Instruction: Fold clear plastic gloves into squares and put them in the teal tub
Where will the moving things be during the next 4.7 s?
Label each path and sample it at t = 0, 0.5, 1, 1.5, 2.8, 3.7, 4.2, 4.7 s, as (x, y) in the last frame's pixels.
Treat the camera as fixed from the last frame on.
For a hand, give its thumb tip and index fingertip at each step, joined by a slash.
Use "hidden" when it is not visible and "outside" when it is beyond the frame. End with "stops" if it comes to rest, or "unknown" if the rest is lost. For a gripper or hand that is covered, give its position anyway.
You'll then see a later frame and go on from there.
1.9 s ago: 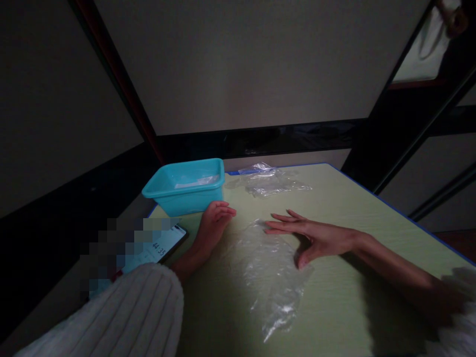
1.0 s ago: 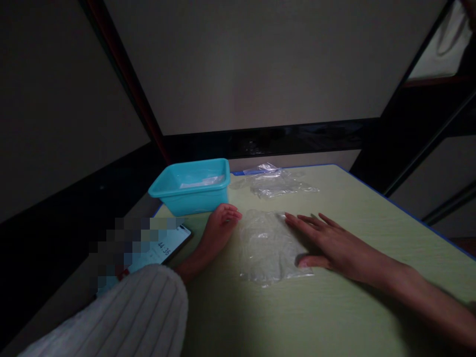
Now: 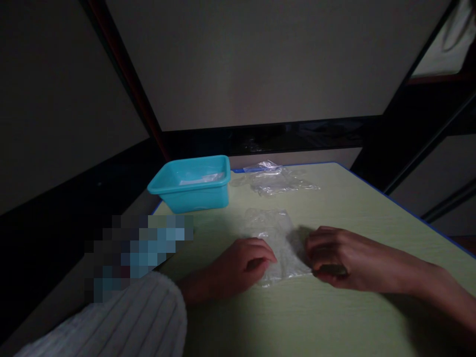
clear plastic glove: (275, 246) (277, 245) (278, 240) (273, 237) (266, 237) stops
left hand: (269, 263)/(279, 271) (270, 271)/(277, 271) (273, 279)/(278, 274) (268, 266)/(276, 274) (251, 212)/(257, 230) (259, 237)/(251, 242) (253, 227)/(248, 231) (241, 227)/(241, 221)
right hand: (317, 270)/(326, 283) (313, 266)/(321, 283) (321, 261)/(321, 275) (307, 263)/(288, 253) (281, 223)/(294, 233) (278, 228)/(297, 235) (284, 223)/(291, 232) (287, 224)/(284, 219)

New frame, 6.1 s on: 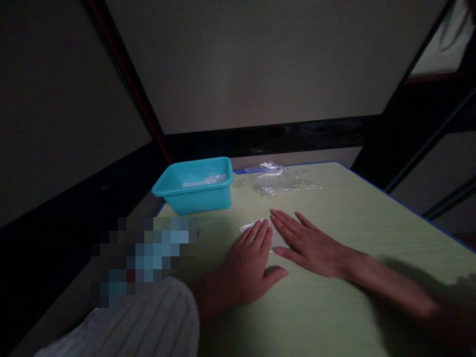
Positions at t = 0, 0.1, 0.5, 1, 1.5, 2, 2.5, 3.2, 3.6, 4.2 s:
clear plastic glove: (274, 236) (273, 236) (275, 235) (279, 235) (271, 244) (271, 243) (273, 244) (275, 247) (278, 249) (276, 245)
left hand: (287, 273)/(273, 231) (282, 272)/(270, 231) (272, 268)/(264, 230) (259, 247)/(268, 226) (261, 245)/(261, 217) (277, 281)/(274, 241) (279, 286)/(275, 240) (262, 267)/(270, 271) (265, 265)/(271, 274) (260, 249)/(259, 251)
right hand: (275, 253)/(267, 221) (276, 254)/(268, 219) (289, 254)/(276, 219) (297, 222)/(287, 218) (292, 246)/(290, 249) (292, 256)/(300, 262) (292, 257)/(302, 266) (302, 254)/(297, 263) (296, 254)/(296, 254) (282, 239)/(284, 226)

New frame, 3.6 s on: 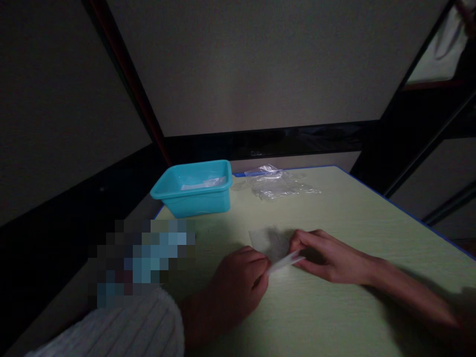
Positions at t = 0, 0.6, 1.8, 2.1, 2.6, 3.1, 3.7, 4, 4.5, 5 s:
clear plastic glove: (277, 254) (275, 250) (270, 247) (270, 247) (270, 249) (272, 254) (271, 247) (273, 249) (272, 248) (277, 238)
left hand: (264, 270)/(269, 280) (258, 253)/(257, 256) (252, 249)/(245, 235) (251, 249)/(246, 235) (259, 255)/(264, 248) (278, 308)/(275, 248) (276, 313)/(282, 258) (269, 282)/(271, 245) (267, 276)/(270, 245) (262, 247)/(259, 255)
right hand: (295, 260)/(295, 260) (280, 244)/(282, 230) (275, 234)/(277, 224) (275, 232)/(277, 226) (278, 246)/(265, 234) (281, 291)/(263, 236) (289, 289)/(268, 235) (288, 260)/(283, 254) (287, 252)/(282, 257) (290, 220)/(293, 228)

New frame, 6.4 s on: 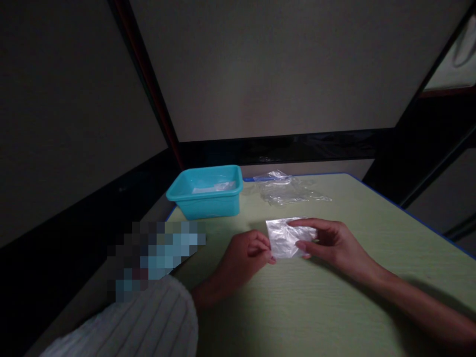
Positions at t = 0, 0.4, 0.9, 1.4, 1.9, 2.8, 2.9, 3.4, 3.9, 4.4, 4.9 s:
clear plastic glove: (289, 238) (293, 237) (294, 237) (292, 237) (316, 217) (331, 208) (330, 208) (297, 211) (287, 218) (297, 229) (287, 230)
teal plastic tub: (207, 191) (207, 191) (207, 192) (208, 192) (235, 188) (286, 223) (287, 225) (295, 234) (304, 244) (336, 266) (326, 264)
left hand: (272, 254)/(270, 252) (230, 213)/(238, 208) (217, 196)/(212, 202) (208, 197)/(204, 198) (228, 206)/(224, 203) (269, 243)/(271, 236) unknown
right hand: (294, 246)/(284, 227) (296, 242)/(288, 227) (296, 240)/(288, 227) (295, 240)/(287, 227) (321, 222)/(313, 204) (339, 213)/(331, 193) (340, 213)/(330, 195) (315, 210)/(307, 216) (316, 214)/(307, 219) (339, 223)/(316, 224) (315, 241)/(294, 239)

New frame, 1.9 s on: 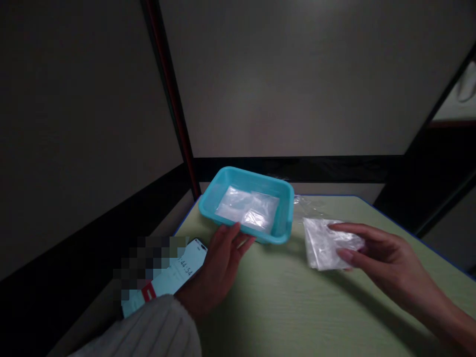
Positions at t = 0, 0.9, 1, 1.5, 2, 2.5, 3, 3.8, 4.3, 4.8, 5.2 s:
clear plastic glove: (329, 244) (346, 237) (345, 238) (312, 237) (302, 244) (310, 256) (299, 256) (291, 250) (289, 252) (288, 247) (306, 281)
teal plastic tub: (247, 206) (299, 248) (301, 250) (310, 261) (320, 273) (356, 303) (344, 299) (345, 298) (339, 297) (316, 271) (330, 324)
left hand: (240, 225)/(236, 222) (284, 269)/(284, 261) unknown
right hand: (335, 250)/(326, 230) (355, 243)/(346, 222) (357, 244)/(345, 224) (330, 239)/(322, 243) (331, 242)/(322, 248) (355, 253)/(330, 252) (330, 270)/(308, 266) (321, 314)/(293, 273) (315, 291)/(297, 268) (320, 236)/(306, 238) (339, 285)/(314, 284)

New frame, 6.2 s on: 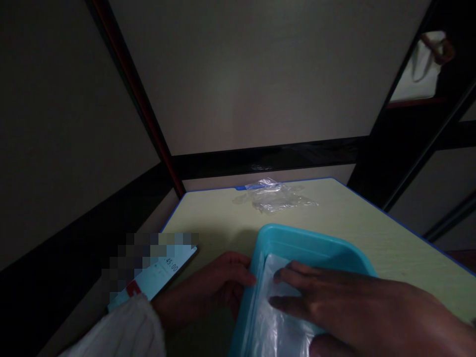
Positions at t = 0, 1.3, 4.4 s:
clear plastic glove: (279, 286) hidden (209, 200)
teal plastic tub: (309, 302) (306, 306) (200, 204)
clear plastic glove: (275, 196) (275, 196) (267, 258)
left hand: (260, 284)/(258, 283) (258, 282)/(255, 286) (248, 246)/(247, 264)

